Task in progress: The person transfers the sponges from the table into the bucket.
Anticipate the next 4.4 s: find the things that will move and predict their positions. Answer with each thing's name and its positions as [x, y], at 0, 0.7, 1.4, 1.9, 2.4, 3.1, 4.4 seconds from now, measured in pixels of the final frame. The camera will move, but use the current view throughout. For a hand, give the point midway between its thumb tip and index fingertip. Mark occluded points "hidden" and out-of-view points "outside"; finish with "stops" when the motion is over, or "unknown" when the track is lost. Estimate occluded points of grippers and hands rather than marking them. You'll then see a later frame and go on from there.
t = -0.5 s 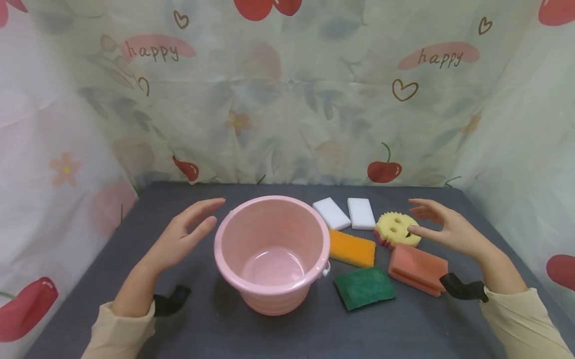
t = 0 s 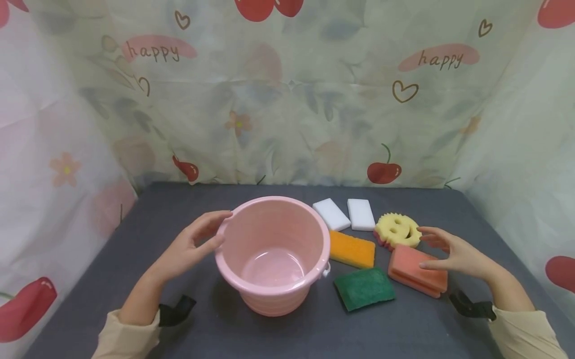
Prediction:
coral pink rectangular sponge: [418, 270] [417, 269] [412, 263] [405, 251] [397, 240] [387, 220] [333, 204]
right hand: [415, 243] [413, 257] [409, 250] [404, 241] [397, 232] [389, 214] [337, 203]

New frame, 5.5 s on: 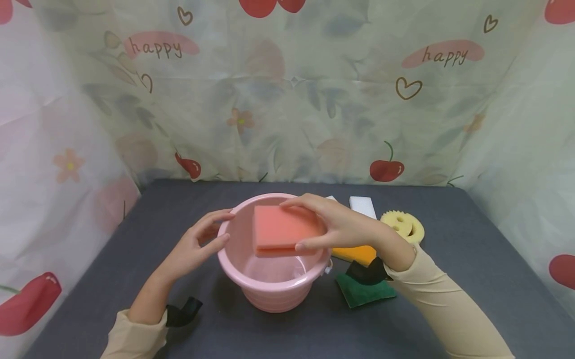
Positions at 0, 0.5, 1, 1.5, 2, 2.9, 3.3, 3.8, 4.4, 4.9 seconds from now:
coral pink rectangular sponge: [287, 230] [284, 239] [283, 243] [283, 267] stops
right hand: [289, 226] [286, 233] [284, 237] [284, 241] [289, 239] [345, 210] [368, 203] [385, 207] [398, 218] [399, 222]

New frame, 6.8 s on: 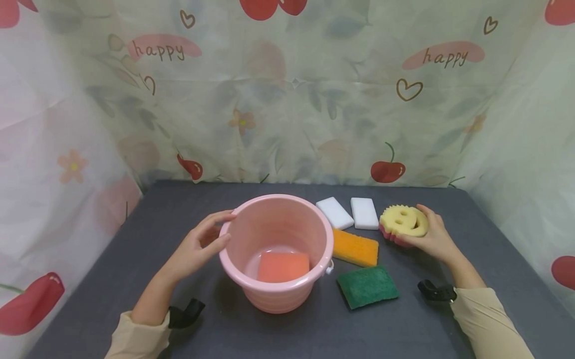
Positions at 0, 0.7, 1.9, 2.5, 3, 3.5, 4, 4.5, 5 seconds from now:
yellow smiley face sponge: [403, 223] [397, 215] [390, 208] [385, 206] [378, 205] [371, 203] [364, 202] [355, 202] [339, 205]
right hand: [405, 218] [396, 212] [389, 205] [382, 206] [377, 205] [369, 206] [364, 206] [355, 208] [341, 212]

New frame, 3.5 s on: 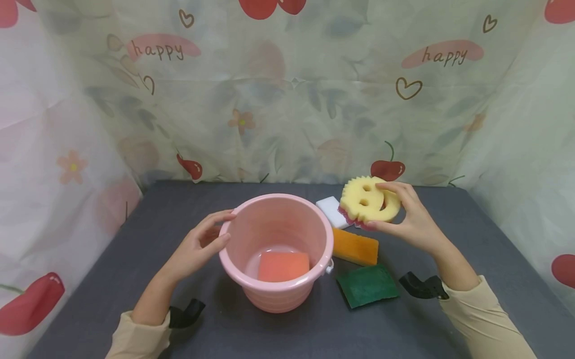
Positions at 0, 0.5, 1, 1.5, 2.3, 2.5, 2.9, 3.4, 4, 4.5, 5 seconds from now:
yellow smiley face sponge: [370, 201] [363, 201] [354, 201] [338, 205] [318, 214] [311, 217] [304, 221] [295, 226] [290, 230] [287, 231] [286, 252]
right hand: [369, 205] [364, 205] [355, 207] [340, 211] [321, 220] [316, 222] [308, 225] [301, 229] [295, 234] stops

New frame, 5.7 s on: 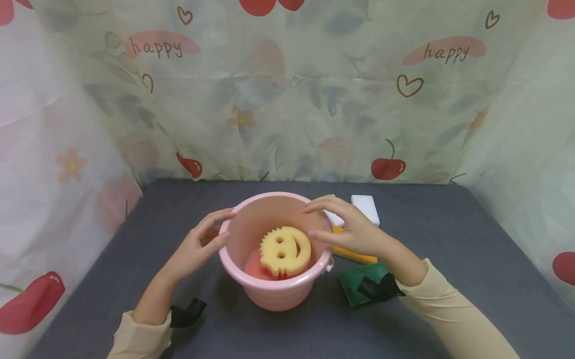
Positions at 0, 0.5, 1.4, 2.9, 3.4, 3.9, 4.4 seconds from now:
right hand: [307, 224] [321, 219] [346, 213] [359, 235] [359, 240] stops

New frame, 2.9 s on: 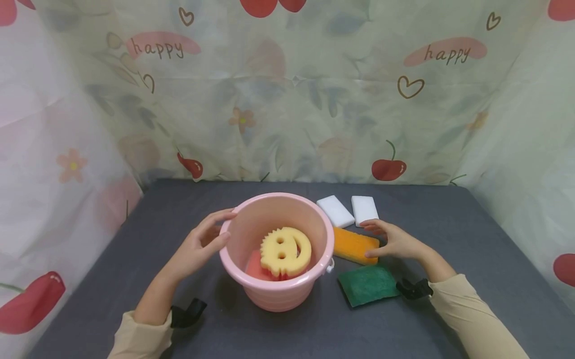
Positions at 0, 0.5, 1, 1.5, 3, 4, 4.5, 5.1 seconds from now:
orange rectangular sponge: [356, 246] [356, 246] [356, 246] [357, 245] [361, 236] [361, 222] [361, 215] [361, 208]
right hand: [359, 236] [360, 241] [360, 242] [360, 240] [368, 232] [370, 222] [370, 217] [371, 211]

